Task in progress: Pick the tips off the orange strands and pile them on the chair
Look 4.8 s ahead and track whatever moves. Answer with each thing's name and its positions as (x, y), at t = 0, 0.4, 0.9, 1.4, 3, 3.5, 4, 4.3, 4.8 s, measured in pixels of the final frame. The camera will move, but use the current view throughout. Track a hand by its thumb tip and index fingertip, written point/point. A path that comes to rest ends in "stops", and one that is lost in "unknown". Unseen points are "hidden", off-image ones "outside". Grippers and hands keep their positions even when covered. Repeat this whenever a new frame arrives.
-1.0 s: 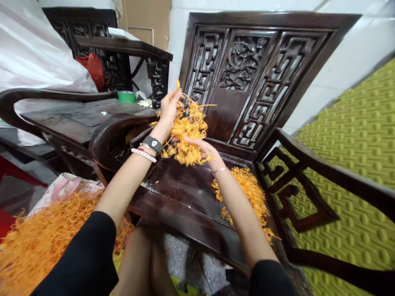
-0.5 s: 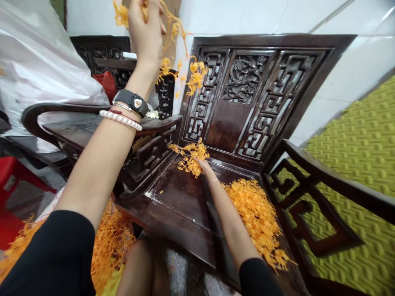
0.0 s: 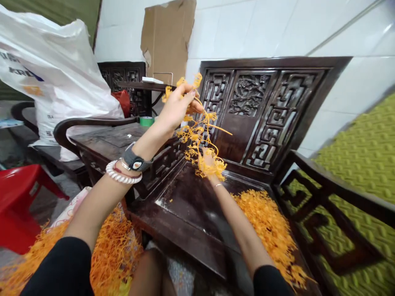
orange branching sprig: (194, 119) (192, 196) outside outside outside outside outside (154, 277) outside
tangled bunch of orange sprigs: (209, 166) (209, 171) (209, 179) stops
left hand: (196, 89)/(200, 92) (197, 185)/(211, 179) outside outside outside outside outside outside/(151, 283) outside/(175, 290)
right hand: (195, 151)/(196, 146) (204, 193)/(183, 176) outside outside outside outside unknown

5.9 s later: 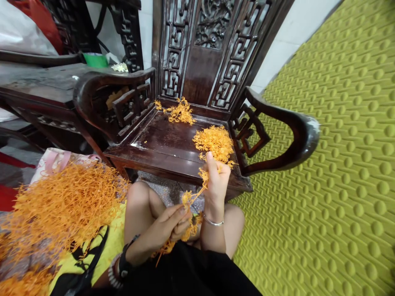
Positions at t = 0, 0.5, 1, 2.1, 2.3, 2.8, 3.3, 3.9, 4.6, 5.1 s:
orange branching sprig: (187, 210) (173, 242) (171, 210) (177, 186) (179, 201) (175, 208) (172, 225) (171, 198) (160, 210) (159, 196)
left hand: (187, 208)/(180, 223) (165, 216)/(157, 234) (166, 186)/(165, 201) (177, 179)/(178, 179) (183, 186)/(184, 192) (179, 194)/(175, 212) (157, 206)/(146, 227) (163, 190)/(154, 208) (148, 198)/(139, 219) (154, 171)/(152, 188)
right hand: (210, 152)/(214, 177) (331, 152)/(299, 171) unknown

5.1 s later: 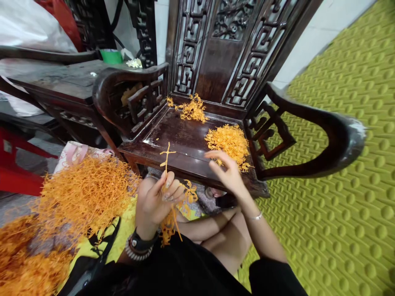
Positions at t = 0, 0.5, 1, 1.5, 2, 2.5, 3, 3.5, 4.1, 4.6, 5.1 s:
orange branching sprig: (173, 197) (179, 186) (184, 182) (181, 196) (178, 199) (144, 193) (163, 169) (179, 176) (177, 212) (168, 188) (174, 188)
left hand: (168, 171)/(165, 188) (165, 175)/(178, 168) (180, 188)/(179, 187) (178, 185)/(174, 196) (172, 192)/(161, 207) (134, 196)/(135, 214) (165, 186)/(175, 180) (177, 195)/(180, 204) (165, 211)/(163, 236) (169, 202)/(175, 217) (185, 201)/(183, 219)
right hand: (210, 162)/(207, 157) (184, 193)/(184, 188) (193, 198)/(193, 193) (200, 217)/(183, 175) (182, 187)/(197, 200) (287, 138)/(270, 159) (233, 145)/(240, 138) (198, 159)/(195, 175) (281, 138)/(254, 153) (230, 145)/(238, 145) (199, 178)/(189, 153)

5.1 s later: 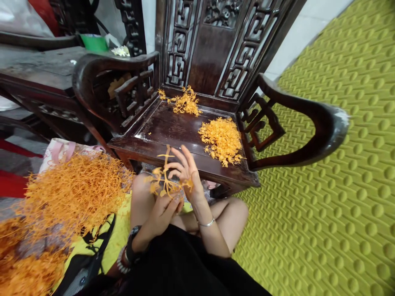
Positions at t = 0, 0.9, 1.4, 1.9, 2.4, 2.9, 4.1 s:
orange branching sprig: (168, 181) (180, 187) (189, 186) (167, 168) (179, 162) (176, 186) (152, 184)
left hand: (179, 194)/(178, 211) (180, 204)/(174, 221) (186, 198)/(180, 216) (168, 194)/(170, 214) (176, 186)/(187, 188) (174, 194)/(179, 202) (160, 176)/(165, 181)
right hand: (192, 170)/(182, 146) (227, 158)/(200, 155) (231, 145)/(206, 146) (250, 116)/(239, 130) (198, 166)/(191, 145) (205, 147)/(199, 159) (214, 137)/(217, 139)

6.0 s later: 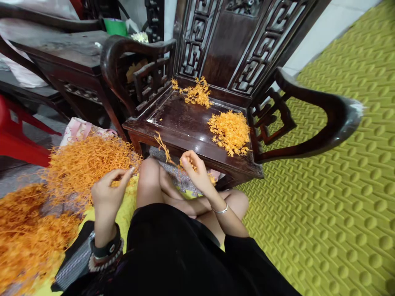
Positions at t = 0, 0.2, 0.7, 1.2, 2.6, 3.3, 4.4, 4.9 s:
orange branching sprig: (176, 163) (177, 176) (198, 211) (177, 207) (182, 194) (191, 201) (176, 201) (174, 165)
left hand: (135, 171)/(132, 175) (175, 182)/(173, 169) (191, 193)/(188, 206) (177, 180)/(173, 188) (199, 185)/(189, 190) (204, 188)/(191, 196) (185, 173)/(176, 183) (175, 150)/(171, 156)
right hand: (180, 159)/(181, 162) (171, 170)/(173, 161) (213, 157)/(212, 182) (272, 115)/(260, 132) (199, 152)/(186, 171) (250, 156)/(219, 165) (270, 107)/(257, 126) (246, 134)/(240, 132)

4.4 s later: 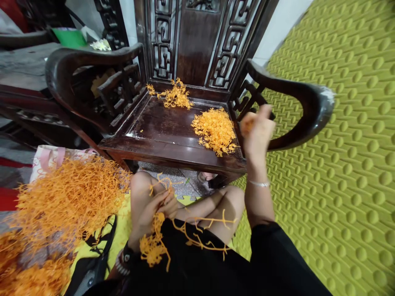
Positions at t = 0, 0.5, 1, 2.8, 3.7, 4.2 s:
orange branching sprig: (167, 226) (158, 184) (172, 181) (178, 192) (181, 171) (173, 178)
left hand: (172, 191)/(165, 203) (157, 168)/(153, 175) (169, 176)/(167, 178) (162, 193)/(159, 210) (157, 182)/(164, 198) unknown
right hand: (245, 106)/(237, 126) (227, 136)/(222, 134) (161, 190)/(162, 178) (240, 133)/(233, 150) (191, 167)/(192, 146) (194, 153)/(188, 167)

